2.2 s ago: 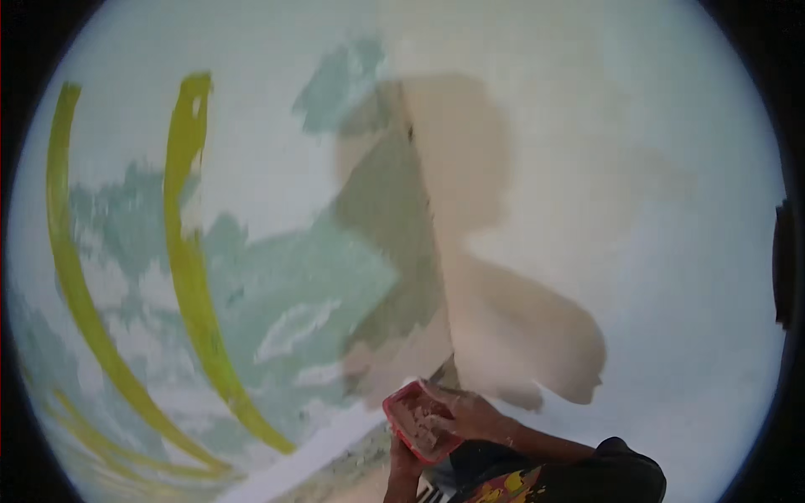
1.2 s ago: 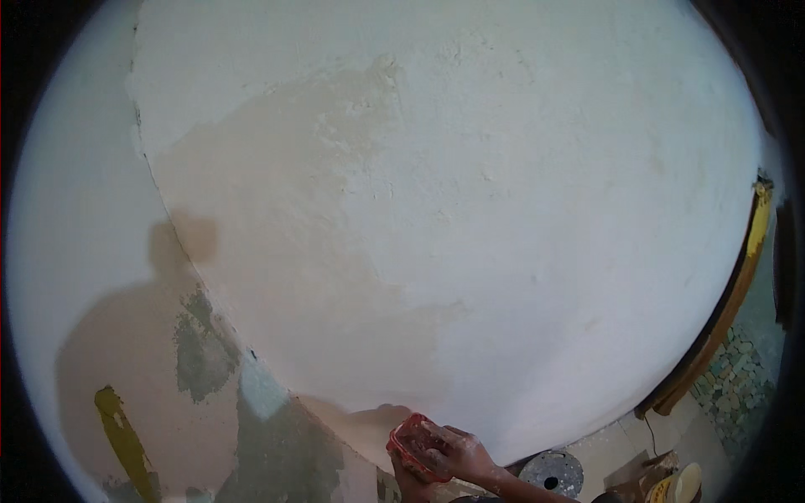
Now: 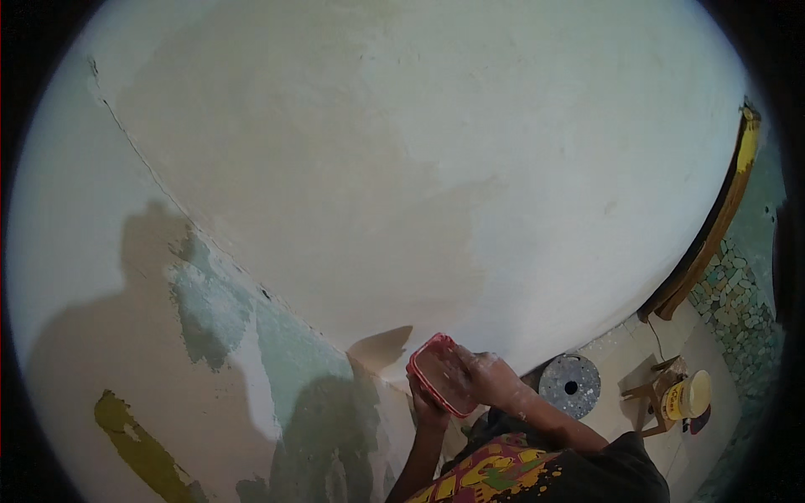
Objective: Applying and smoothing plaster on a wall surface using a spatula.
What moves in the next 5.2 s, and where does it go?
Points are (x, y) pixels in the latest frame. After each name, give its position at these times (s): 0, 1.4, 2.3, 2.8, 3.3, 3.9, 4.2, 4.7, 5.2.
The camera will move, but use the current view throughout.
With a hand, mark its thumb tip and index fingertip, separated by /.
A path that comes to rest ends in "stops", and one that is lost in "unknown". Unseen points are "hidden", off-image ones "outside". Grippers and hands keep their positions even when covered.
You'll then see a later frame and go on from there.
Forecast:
red plastic plaster tub: (444, 375) (469, 369) (469, 368) (480, 363) (476, 365) (467, 368) (470, 370) (459, 380) (474, 382)
plaster-covered red spatula: (450, 368) (481, 361) (482, 361) (490, 366) (490, 359) (480, 375) (484, 374) (487, 384) (544, 261)
left hand: (407, 373)/(429, 351) (429, 365)/(446, 345) (433, 360)/(451, 340) (443, 362)/(462, 341) (430, 361)/(459, 337) (430, 359)/(446, 340) (434, 359)/(451, 341) (438, 369)/(457, 362) (439, 366)/(468, 353)
right hand: (453, 374)/(452, 345) (487, 363)/(477, 344) (486, 366)/(476, 342) (496, 370)/(485, 347) (500, 363)/(486, 341) (482, 377)/(470, 361) (483, 381)/(471, 371) (501, 384)/(492, 378) (551, 276)/(544, 251)

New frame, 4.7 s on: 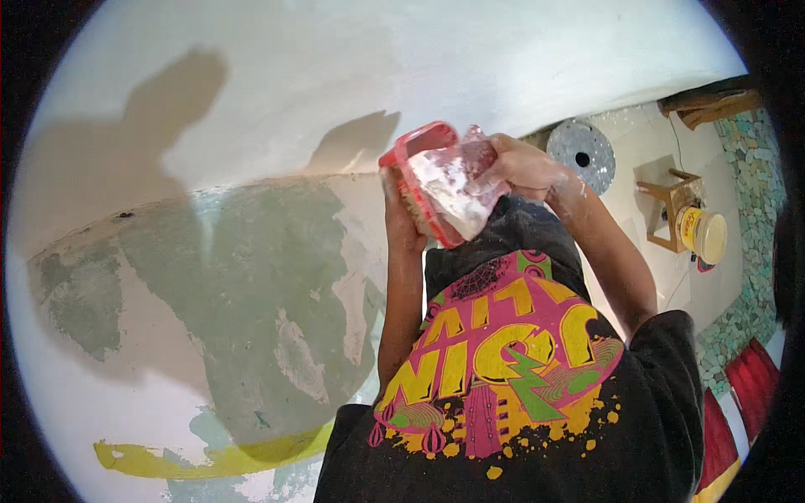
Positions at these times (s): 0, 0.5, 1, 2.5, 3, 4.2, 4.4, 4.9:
red plastic plaster tub: (421, 176) (444, 176) (462, 152) (475, 165) (463, 163) (396, 179) (402, 176) (407, 174)
plaster-covered red spatula: (458, 182) outside hidden hidden hidden (414, 198) (409, 201) (428, 182)
left hand: (384, 168)/(417, 149) (389, 159)/(429, 135) (400, 133)/(450, 113) (419, 138)/(461, 124) (407, 130)/(457, 113) (325, 212)/(352, 153) (330, 202)/(364, 150) (338, 183)/(367, 136)
right hand: (477, 185)/(466, 173) (542, 23)/outside unknown

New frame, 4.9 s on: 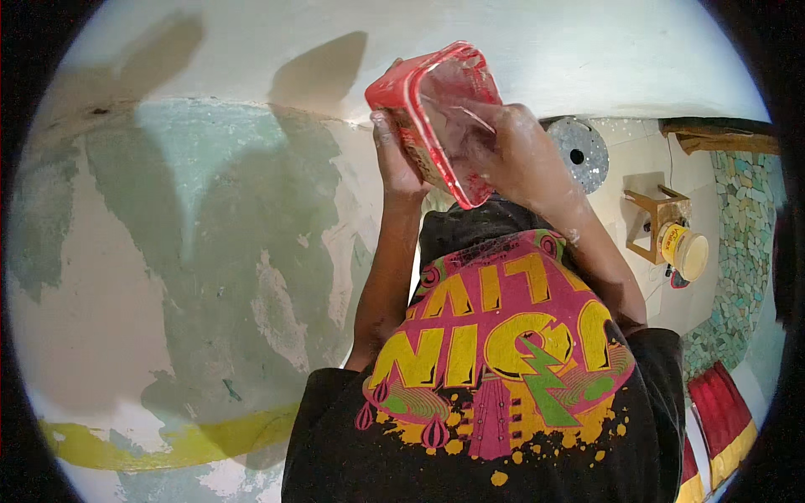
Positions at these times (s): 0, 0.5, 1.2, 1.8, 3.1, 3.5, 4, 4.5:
red plastic plaster tub: (436, 119) (434, 118) (433, 130) (428, 121) (442, 141) (471, 127) (485, 125) (490, 142)
plaster-covered red spatula: (465, 128) (457, 130) (464, 146) (456, 132) (568, 45) hidden hidden hidden
left hand: (359, 113)/(396, 74) (357, 115)/(395, 72) (361, 136)/(397, 89) (354, 127)/(393, 91) (377, 125)/(417, 99) (402, 108)/(452, 82) (418, 99)/(468, 76) (430, 113)/(476, 92)
right hand: (467, 137)/(444, 103) (457, 145)/(443, 112) (466, 167)/(445, 130) (460, 147)/(438, 122) (588, 54)/(559, 24) unknown

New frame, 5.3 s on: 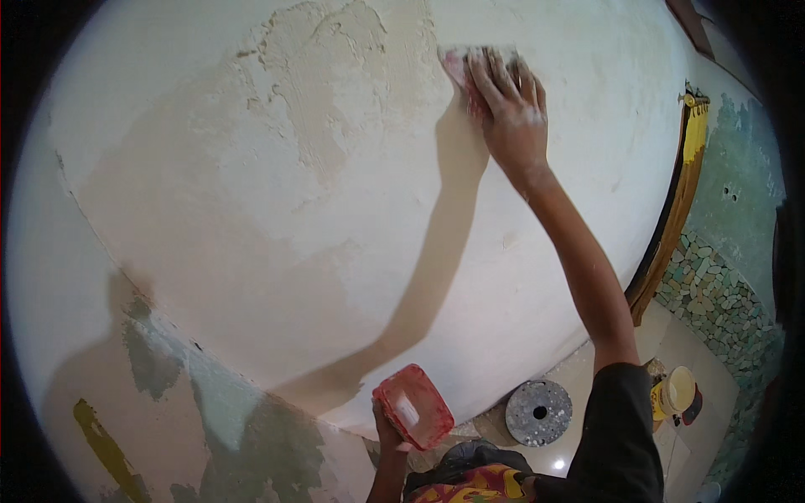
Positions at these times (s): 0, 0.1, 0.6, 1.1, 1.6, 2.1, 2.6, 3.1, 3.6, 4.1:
red plastic plaster tub: (414, 406) (406, 408) (390, 404) (391, 422) (385, 426) (391, 424) (401, 431) (408, 435) (414, 439) (417, 440)
plaster-covered red spatula: (470, 73) (477, 122) (460, 380) (398, 428) (403, 417) (394, 410) (394, 407) (401, 417) (415, 420) (426, 442)
left hand: (370, 399)/(396, 381) (361, 400)/(387, 381) (337, 410)/(368, 377) (345, 424)/(369, 395) (343, 424)/(366, 399) (351, 411)/(368, 389) (355, 414)/(377, 399) (365, 414)/(393, 403) (375, 399)/(399, 398) (377, 416)/(403, 407)
right hand: (484, 96)/(473, 59) (488, 145)/(479, 109) (465, 390)/(450, 375) (403, 426)/(392, 414) (408, 418)/(397, 401) (401, 411)/(388, 399) (407, 412)/(394, 405) (421, 422)/(416, 422) (425, 419)/(415, 421) (421, 430)/(413, 431)

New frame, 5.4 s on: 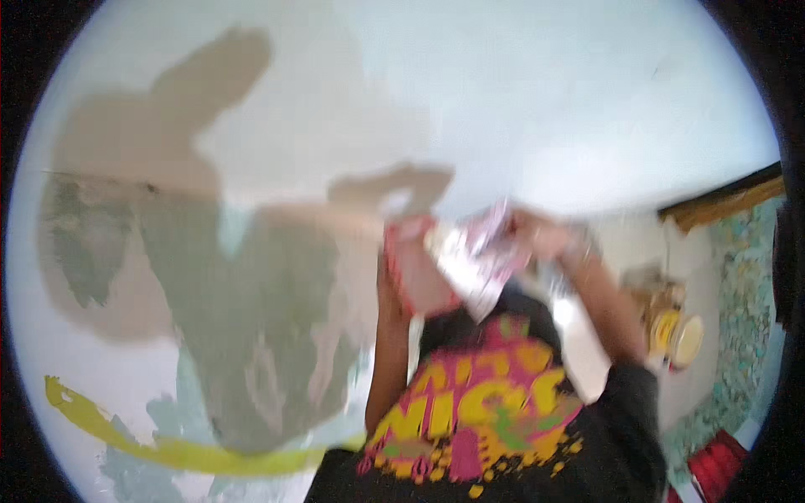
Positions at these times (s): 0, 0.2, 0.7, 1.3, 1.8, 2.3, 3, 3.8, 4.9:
red plastic plaster tub: (419, 267) (435, 247) (432, 242) (439, 243) (460, 245) (459, 255) (430, 285) (425, 277) (411, 279)
plaster-covered red spatula: (478, 255) (502, 153) hidden hidden hidden (595, 166) (428, 292) (447, 322) (482, 318)
left hand: (380, 243)/(410, 227) (396, 233)/(430, 218) (388, 234)/(420, 217) (393, 234)/(423, 218) (417, 225)/(449, 213) (413, 228)/(451, 211) (375, 253)/(415, 226) (382, 261)/(414, 229) (372, 245)/(409, 238)
right hand: (483, 257)/(465, 241) (509, 165)/(484, 137) unknown

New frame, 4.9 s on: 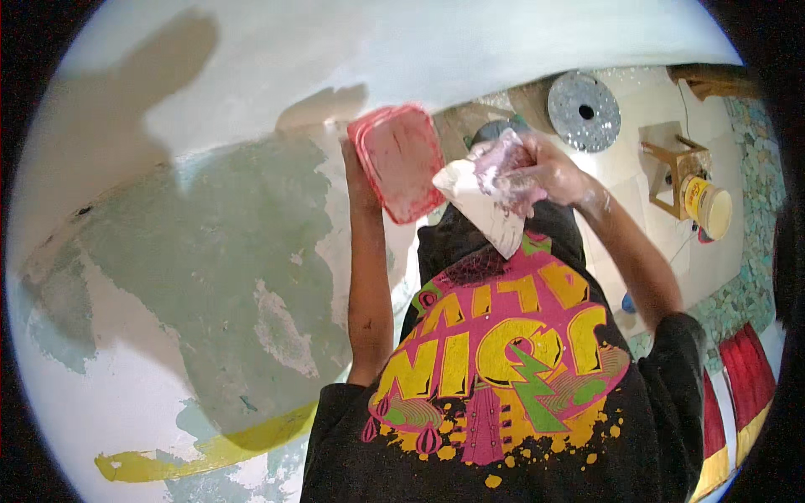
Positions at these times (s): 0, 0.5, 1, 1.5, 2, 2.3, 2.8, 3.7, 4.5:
red plastic plaster tub: (398, 161) (414, 145) (435, 145) (435, 156) (409, 140) (384, 137) (369, 163) (335, 185) (371, 158)
plaster-covered red spatula: (492, 191) outside hidden hidden hidden (506, 58) (443, 192) (381, 183) (414, 168)
left hand: (337, 141)/(380, 117) (359, 141)/(393, 115) (374, 131)/(409, 107) (374, 138)/(415, 113) (352, 145)/(376, 101) (314, 173)/(337, 111) (298, 188)/(331, 116) (284, 190)/(318, 115) (311, 173)/(347, 110)
right hand: (497, 182)/(479, 169) outside unknown

